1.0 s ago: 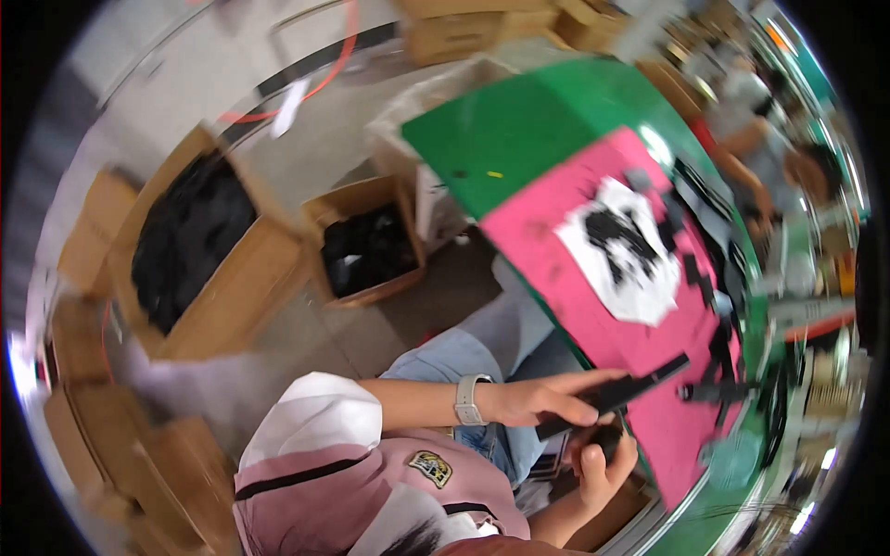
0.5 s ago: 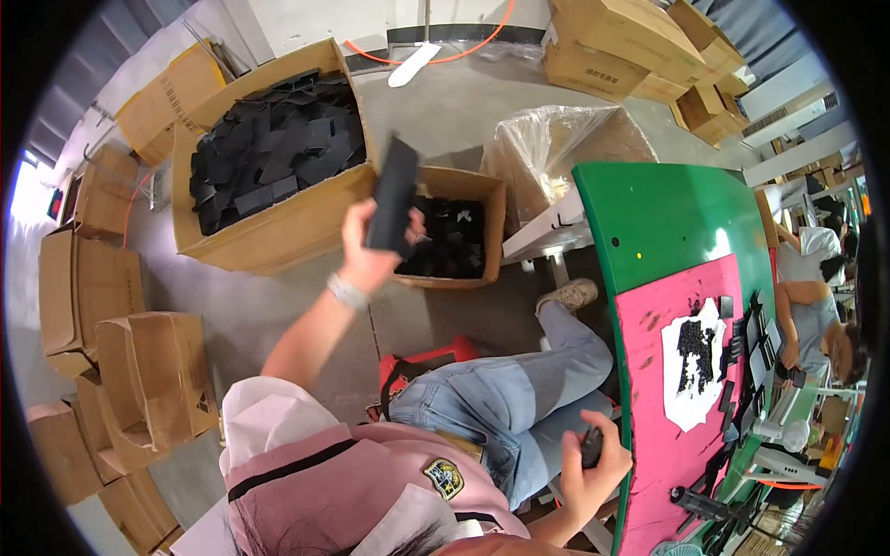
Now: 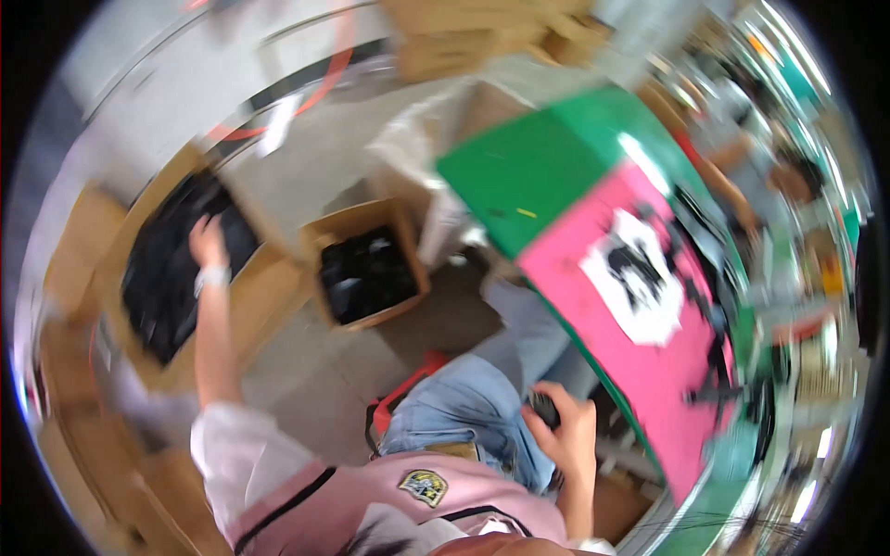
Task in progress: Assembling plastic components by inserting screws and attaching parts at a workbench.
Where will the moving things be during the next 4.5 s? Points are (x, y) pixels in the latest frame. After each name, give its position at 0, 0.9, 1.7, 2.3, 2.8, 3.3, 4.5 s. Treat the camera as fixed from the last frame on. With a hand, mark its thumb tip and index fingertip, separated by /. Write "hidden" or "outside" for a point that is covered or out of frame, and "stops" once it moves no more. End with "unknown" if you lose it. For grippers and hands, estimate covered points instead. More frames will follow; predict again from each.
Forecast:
small dark oblong object: (544, 409) (679, 285) (619, 179) (575, 125) stops
black folding plastic stand: hidden (756, 259) (733, 229) (703, 257) (695, 281) (670, 304) (672, 360)
teal handheld fan: (729, 455) (729, 455) (729, 455) (729, 455) (729, 455) (729, 455) (583, 514)
left hand: (215, 216)/(208, 214) (684, 304)/(678, 302) (642, 154)/(634, 133) (686, 241)/(684, 238) (681, 274)/(675, 265) (677, 297)/(677, 273) (558, 539)/(591, 520)
right hand: (526, 409)/(538, 392) (663, 330)/(707, 291) (708, 250)/(729, 239) (673, 296)/(682, 284) (682, 311)/(698, 290) (706, 386)/(726, 377) (601, 542)/(607, 515)

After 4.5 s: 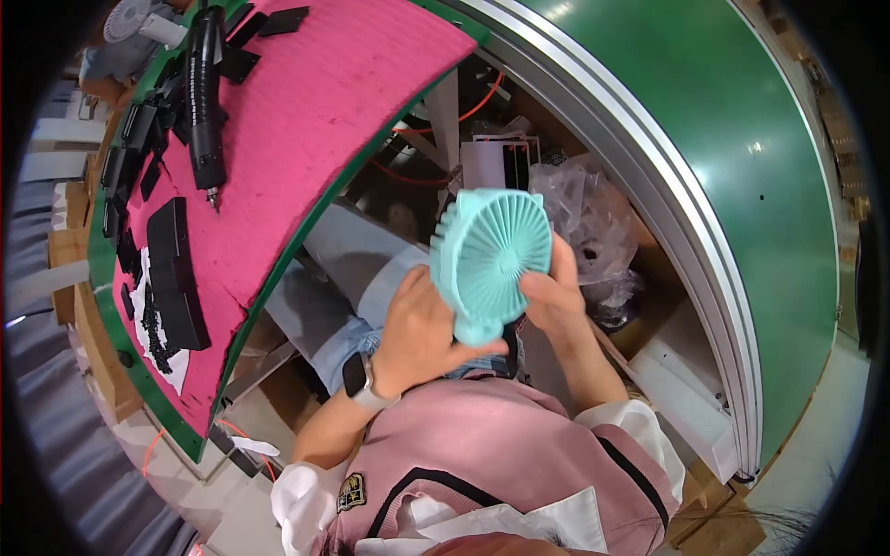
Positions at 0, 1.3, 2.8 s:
teal handheld fan: (489, 260) (402, 197) (414, 225)
left hand: (503, 342)/(480, 281) (385, 239)/(422, 249) (384, 231)/(420, 239)
right hand: (525, 282)/(502, 212) (486, 250)/(485, 235) (463, 250)/(464, 248)

